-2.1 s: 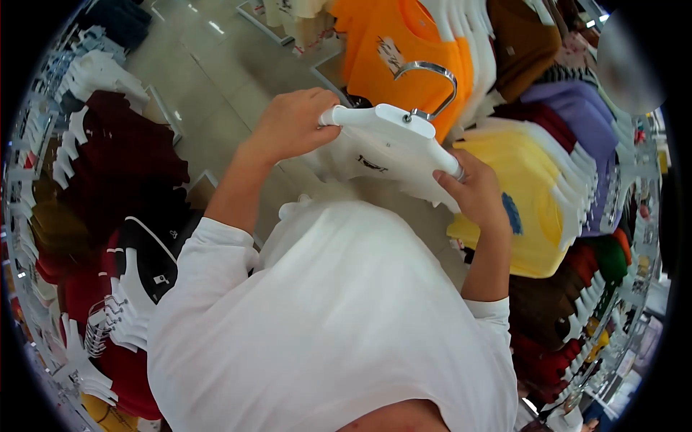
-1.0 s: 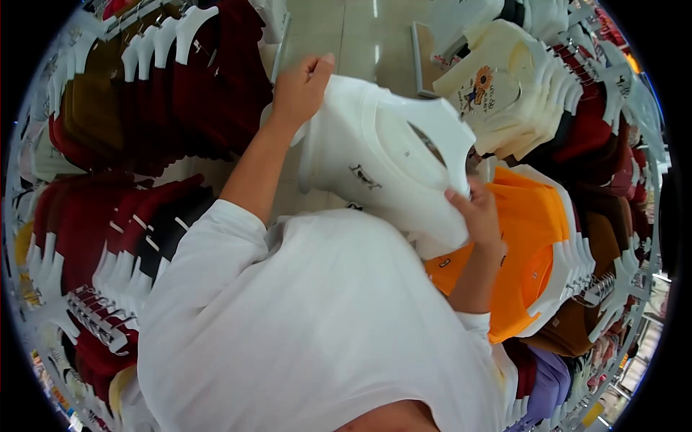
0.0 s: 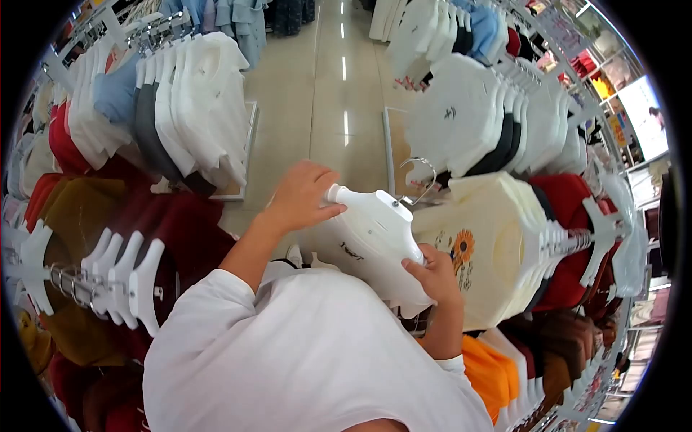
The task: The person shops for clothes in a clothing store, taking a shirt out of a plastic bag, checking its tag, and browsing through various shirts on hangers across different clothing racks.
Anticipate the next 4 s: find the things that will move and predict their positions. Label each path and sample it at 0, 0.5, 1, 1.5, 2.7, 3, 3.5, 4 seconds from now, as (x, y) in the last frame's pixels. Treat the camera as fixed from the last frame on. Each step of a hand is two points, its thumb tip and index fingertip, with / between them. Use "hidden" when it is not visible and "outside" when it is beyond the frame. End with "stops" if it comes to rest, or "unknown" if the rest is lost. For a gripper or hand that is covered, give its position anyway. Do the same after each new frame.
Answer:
white T-shirt with small dark emblem: (360, 246) (354, 189) (351, 111) (357, 84) (368, 29) (377, 27) (394, 25) (400, 23)
white T-shirt with small figure logo: (409, 38) (409, 38) (409, 38) (409, 38) (415, 41) (413, 43) (416, 41) (407, 73)
left hand: (339, 208)/(337, 178) (344, 133)/(348, 117) (356, 65)/(360, 54) (365, 45)/(369, 35) outside (387, 0)/outside outside outside
right hand: (406, 264)/(410, 255) (387, 179)/(393, 177) (402, 99)/(402, 96) (403, 73)/(405, 74) (431, 9)/(439, 12) (431, 7)/(434, 12) outside/(433, 5) (416, 26)/(419, 32)

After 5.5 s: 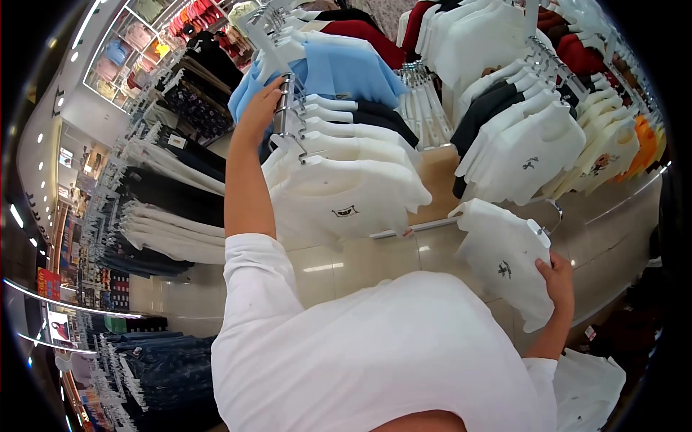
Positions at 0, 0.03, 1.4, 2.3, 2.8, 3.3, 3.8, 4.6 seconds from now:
white T-shirt with small figure logo: (505, 262) (507, 263) (563, 275) (582, 212) (577, 143) (579, 154) (582, 159) (570, 163)
left hand: (277, 90)/(283, 81) (277, 91)/(283, 81) (279, 91)/(268, 85) (530, 199)/(525, 184) (534, 156)/(524, 143) (531, 163)/(517, 154) (524, 162)/(510, 152) (499, 166)/(487, 165)
right hand: (539, 262)/(539, 256) (541, 262)/(541, 256) (573, 277)/(573, 272) (596, 220)/(594, 213) (593, 143)/(590, 138) (578, 139)/(573, 131) (577, 138)/(578, 133) (580, 139)/(580, 132)

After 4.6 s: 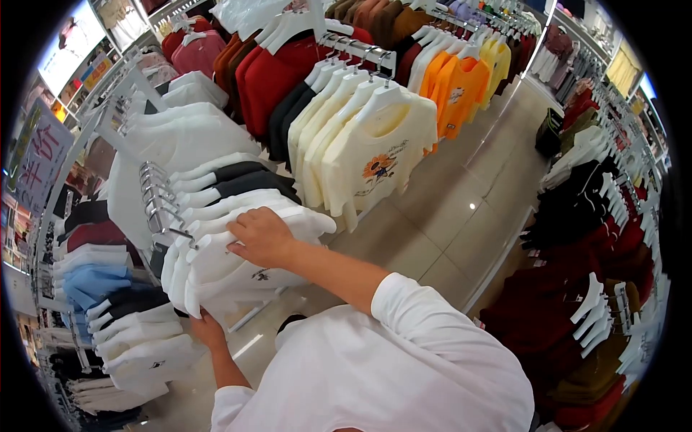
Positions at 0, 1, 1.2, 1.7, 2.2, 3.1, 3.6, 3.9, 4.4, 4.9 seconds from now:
white T-shirt with small figure logo: (251, 270) (229, 285) (229, 288) (234, 281) (229, 283) stops
left hand: (201, 304)/(197, 303) (246, 353)/(250, 354) (183, 335)/(184, 333) (194, 291)/(181, 282) (195, 299)/(179, 288) (157, 284)/(153, 275) (145, 280)/(144, 276) (149, 258)/(154, 254) (155, 249)/(170, 250) (157, 247)/(157, 245)
right hand: (232, 249)/(235, 232) (230, 250)/(226, 234) (230, 252)/(223, 234) (258, 245)/(256, 223) (253, 247)/(253, 222) (252, 186)/(259, 172) (250, 182)/(261, 174) (247, 185)/(258, 176) (251, 147)/(261, 141) (241, 160)/(248, 169)

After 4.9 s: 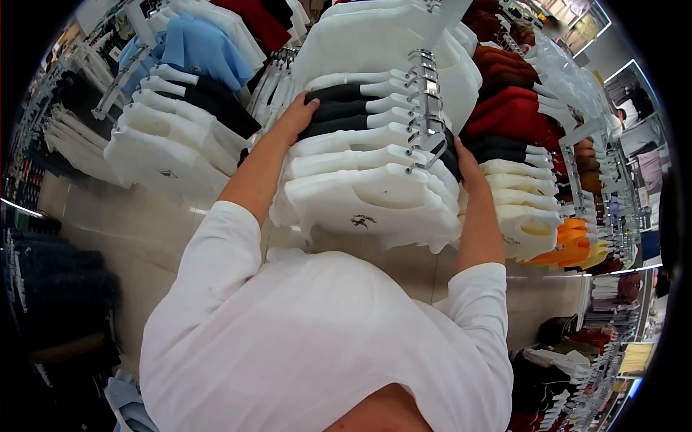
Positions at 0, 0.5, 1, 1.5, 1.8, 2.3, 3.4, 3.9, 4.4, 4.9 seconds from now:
left hand: (317, 98)/(309, 94) (316, 90)/(305, 87) (309, 132)/(305, 115) (308, 141)/(306, 118) (317, 164)/(323, 138) (328, 165)/(323, 152) (420, 120)/(422, 110) (423, 121)/(422, 113) (420, 120)/(418, 117) (378, 151)/(391, 139)
right hand: (455, 137)/(443, 143) (459, 140)/(454, 140) (458, 180)/(462, 174) (462, 188)/(467, 183) (434, 202)/(453, 190) (405, 192)/(424, 179) (416, 183)/(422, 174) (419, 181)/(424, 174) (444, 262)/(442, 261) (352, 317)/(346, 325)

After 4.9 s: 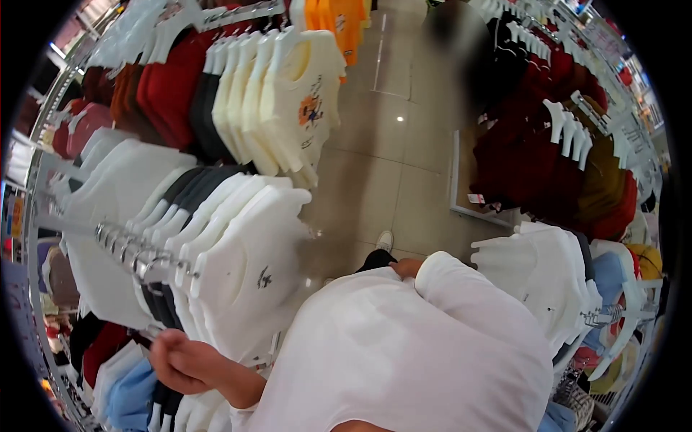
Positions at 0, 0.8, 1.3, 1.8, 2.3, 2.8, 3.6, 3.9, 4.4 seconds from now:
maroon T-shirt on white hanger: (508, 157) (508, 157) (508, 157) (509, 163) (504, 152) (465, 104) (471, 69) stops
left hand: (170, 345)/(159, 331) (429, 176)/(420, 164) (470, 162)/(466, 152) (455, 104)/(455, 103) (462, 59)/(471, 52) (464, 32)/(467, 25) (481, 11)/(485, 5) (486, 14)/(489, 9) (483, 11)/(488, 12)
right hand: (384, 264)/(394, 269) (439, 196)/(439, 199) (556, 139)/(564, 135) (551, 121)/(556, 127) (530, 84)/(533, 91) (496, 37)/(497, 41) (506, 42)/(513, 47) (500, 34)/(507, 37) (491, 26)/(500, 28)

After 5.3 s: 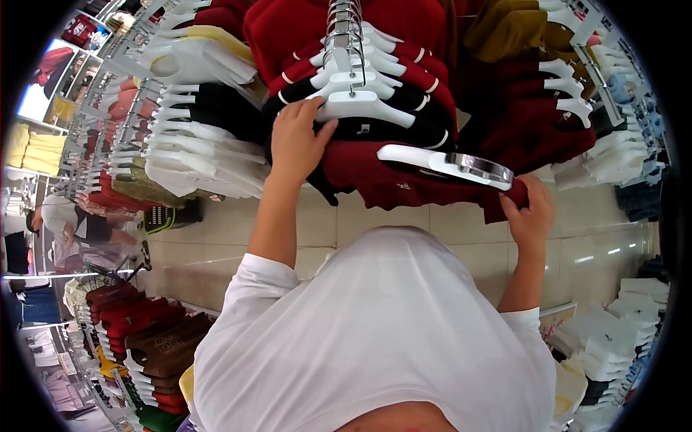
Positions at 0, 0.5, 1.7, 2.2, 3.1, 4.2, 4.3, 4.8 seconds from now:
maroon T-shirt on white hanger: (416, 181) (432, 180) (382, 136) (371, 149) (363, 154) stops
black T-shirt with white piping: (357, 131) (337, 135) (321, 256) (333, 259) (341, 244) (304, 262) (300, 261) (257, 259)
left hand: (333, 122)/(321, 100) (335, 119)/(327, 97) (291, 274)/(287, 268) (294, 278)/(291, 270) (297, 268)/(295, 262) (228, 306)/(224, 298) (223, 304)/(219, 295) (170, 267)/(170, 259)
right hand: (505, 197)/(519, 178) (527, 201)/(546, 185) (451, 109)/(459, 94) (422, 124)/(430, 112) (412, 140)/(425, 120) (252, 297)/(255, 281) (245, 294)/(247, 280) (195, 252)/(197, 242)

